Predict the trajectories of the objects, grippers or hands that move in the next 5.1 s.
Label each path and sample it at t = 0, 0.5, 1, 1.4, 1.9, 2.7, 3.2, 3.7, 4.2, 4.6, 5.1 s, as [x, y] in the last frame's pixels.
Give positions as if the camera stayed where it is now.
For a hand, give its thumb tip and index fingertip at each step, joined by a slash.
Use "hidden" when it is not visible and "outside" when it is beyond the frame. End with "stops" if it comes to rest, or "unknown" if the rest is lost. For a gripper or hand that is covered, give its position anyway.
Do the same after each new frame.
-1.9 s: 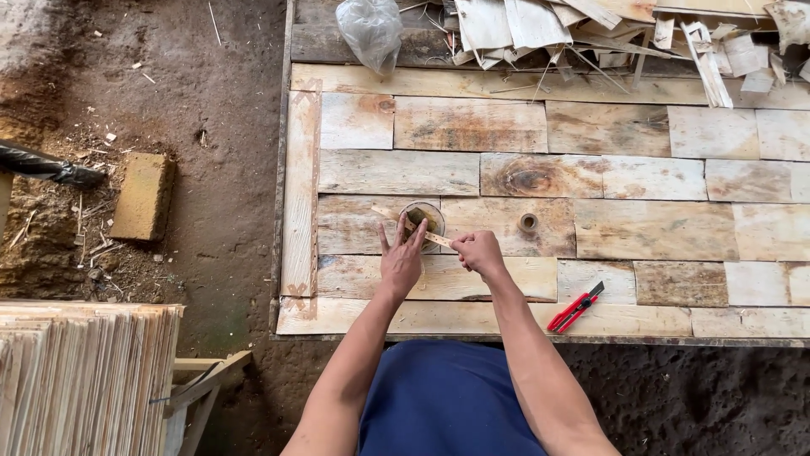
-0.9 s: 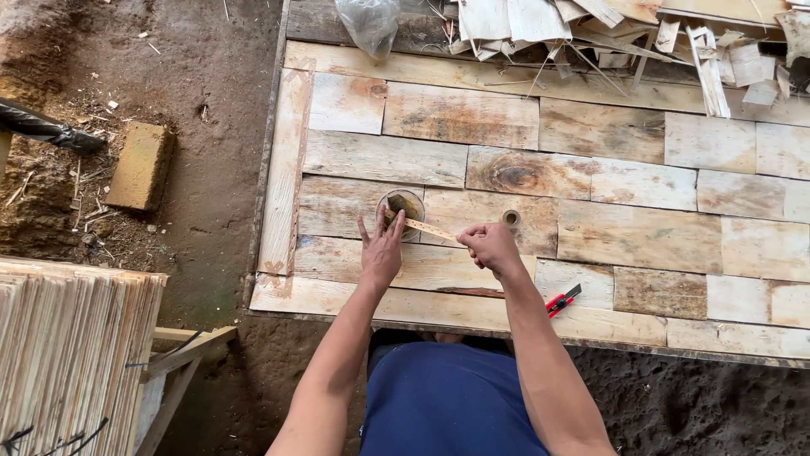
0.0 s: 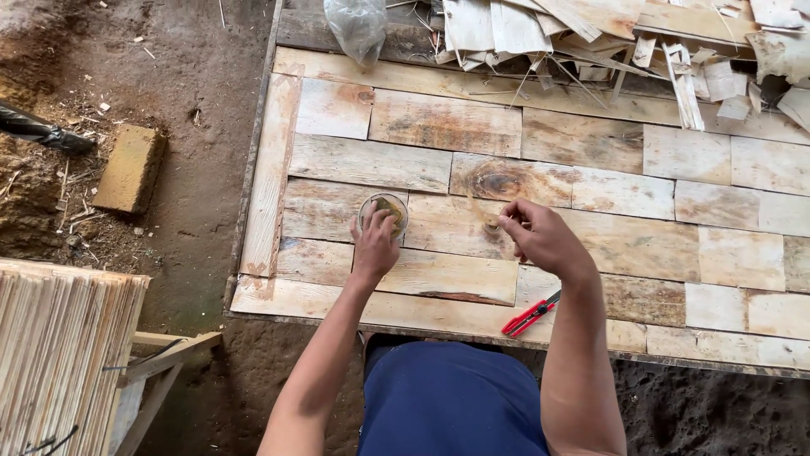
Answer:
perforated brown paper tape strip: [487, 215] [447, 228] [430, 217] [419, 205] [409, 192] [400, 183] [399, 182] [398, 185] [385, 184] [378, 175] [371, 164]
left hand: [389, 242]/[396, 221] [445, 230]/[450, 220] [427, 221]/[425, 202] [421, 207]/[410, 190] [410, 196]/[390, 175] [399, 191]/[378, 173] [398, 190]/[378, 173] [401, 190]/[380, 172] [380, 184]/[362, 166] [374, 196]/[366, 178] [373, 193]/[366, 177]
right hand: [505, 219]/[499, 226] [453, 211]/[457, 236] [441, 203]/[455, 240] [448, 181]/[443, 193] [419, 188]/[423, 175] [427, 179]/[424, 178] [418, 176]/[426, 181] [405, 179]/[407, 176] [396, 168]/[398, 168] [377, 153]/[379, 153] [368, 127]/[369, 128]

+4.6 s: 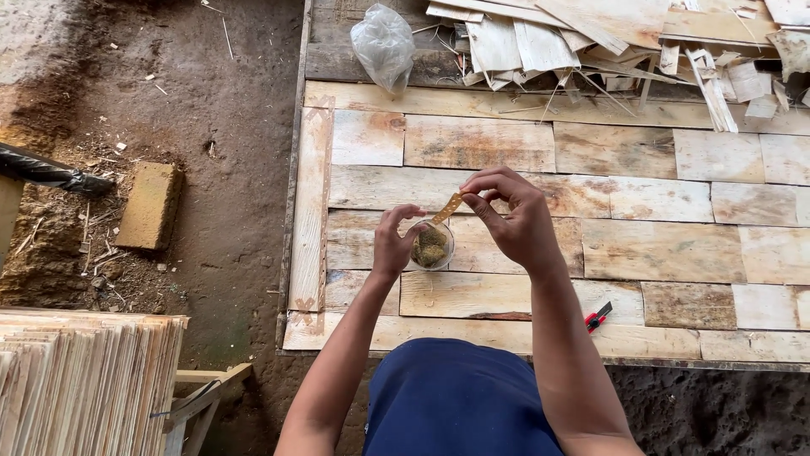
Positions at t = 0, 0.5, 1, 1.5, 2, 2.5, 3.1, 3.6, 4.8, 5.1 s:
perforated brown paper tape strip: [445, 210] [434, 198] [412, 152] [405, 147] stops
left hand: [429, 226]/[421, 210] [424, 222]/[417, 207] [406, 215]/[398, 197] [402, 197]/[391, 187] [404, 191]/[389, 187] stops
right hand: [464, 195]/[466, 195] [449, 169]/[450, 170] [421, 93]/[423, 92] [406, 98]/[408, 95] [405, 106]/[407, 102] [404, 106]/[405, 101] [406, 106]/[408, 101] [407, 107]/[409, 102] [403, 113]/[415, 98] [405, 114]/[414, 101]

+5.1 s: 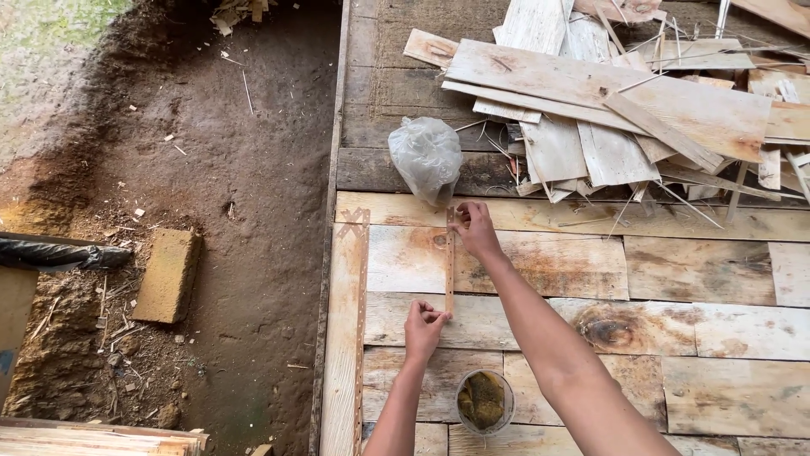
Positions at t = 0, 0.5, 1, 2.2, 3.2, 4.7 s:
left hand: [451, 316]/[434, 311] [451, 316]/[435, 313] [453, 317]/[436, 313] [453, 317]/[437, 312] [453, 317]/[439, 311] [432, 317]/[441, 297]
right hand: [447, 226]/[457, 210] [443, 256]/[447, 232] [440, 263]/[447, 232] [443, 264]/[448, 239] [450, 291]/[446, 265] [459, 337]/[444, 301]

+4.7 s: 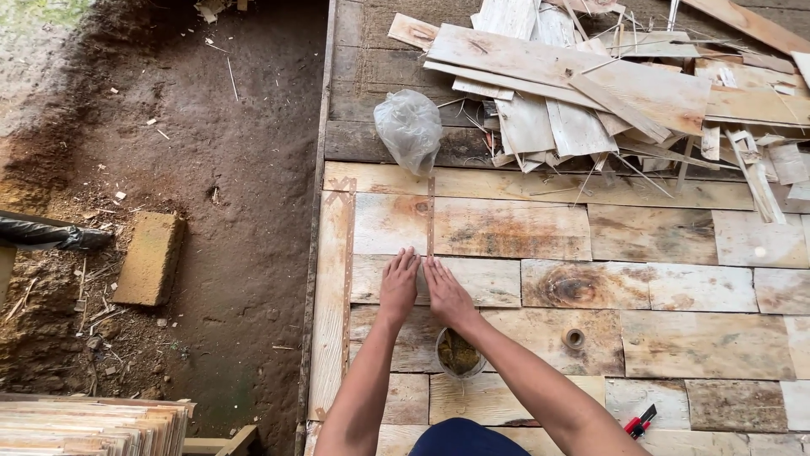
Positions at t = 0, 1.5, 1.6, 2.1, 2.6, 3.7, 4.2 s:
left hand: [413, 280]/[421, 261] [415, 300]/[429, 277] [415, 301]/[429, 277] [419, 300]/[432, 274] [419, 298]/[431, 272] [423, 321]/[427, 297] [422, 330]/[424, 350]
right hand: [438, 295]/[423, 263] [420, 274]/[425, 248] [417, 267]/[424, 242] [413, 224]/[423, 199] [430, 253]/[431, 239] [536, 387]/[537, 378] [570, 375]/[564, 369]

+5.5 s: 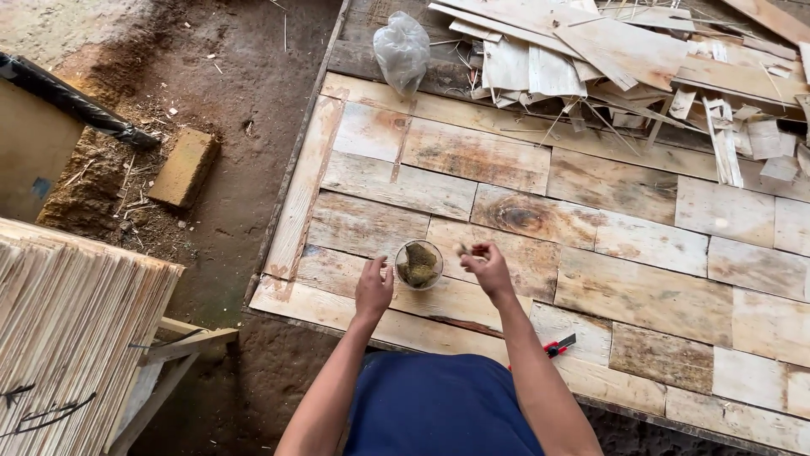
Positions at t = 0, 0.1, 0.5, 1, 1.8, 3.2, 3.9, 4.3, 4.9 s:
small roll of brown tape: [464, 252] [449, 258] [429, 277] [428, 285] hidden hidden hidden hidden hidden
clear plastic cup with sponge: [419, 265] [419, 265] [419, 265] [419, 265] [419, 265] [419, 265] [419, 265] [419, 265] [438, 247]
perforated brown paper tape strip: hidden hidden [447, 271] [445, 276] [458, 269] [491, 259] [492, 264] [510, 263] hidden
left hand: [389, 271]/[386, 259] [408, 277]/[407, 250] [435, 287]/[433, 278] [442, 287]/[437, 284] [437, 281]/[433, 299] [429, 274]/[427, 287] [430, 280]/[426, 290] [423, 284]/[419, 294] [408, 300]/[404, 310]
right hand: [461, 256]/[473, 246] [449, 265]/[460, 249] [442, 281]/[449, 264] [450, 274]/[456, 262] [476, 260]/[484, 253] [542, 247]/[551, 243] [549, 250]/[558, 248] [528, 268]/[534, 261] [457, 257]/[452, 256]

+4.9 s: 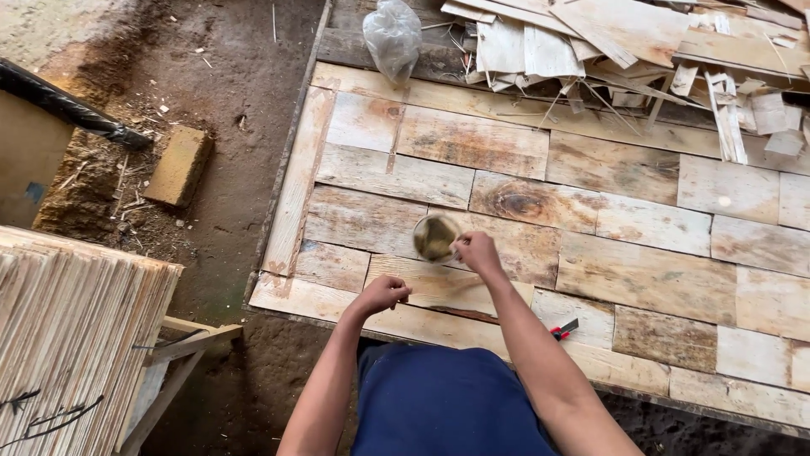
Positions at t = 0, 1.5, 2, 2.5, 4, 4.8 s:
small roll of brown tape: hidden hidden hidden hidden [415, 202] [455, 175]
clear plastic cup with sponge: [437, 237] [509, 220] stops
perforated brown paper tape strip: hidden hidden hidden hidden [529, 207] [593, 187]
left hand: [409, 292]/[405, 302] [420, 280]/[414, 268] [421, 279]/[416, 257] [426, 276]/[426, 261] [423, 208]/[421, 205] [495, 217]/[487, 215]
right hand: [456, 247]/[452, 246] [426, 281]/[422, 275] [427, 277]/[426, 274] [425, 278]/[424, 272] [527, 217]/[552, 211] [598, 205]/[603, 204]

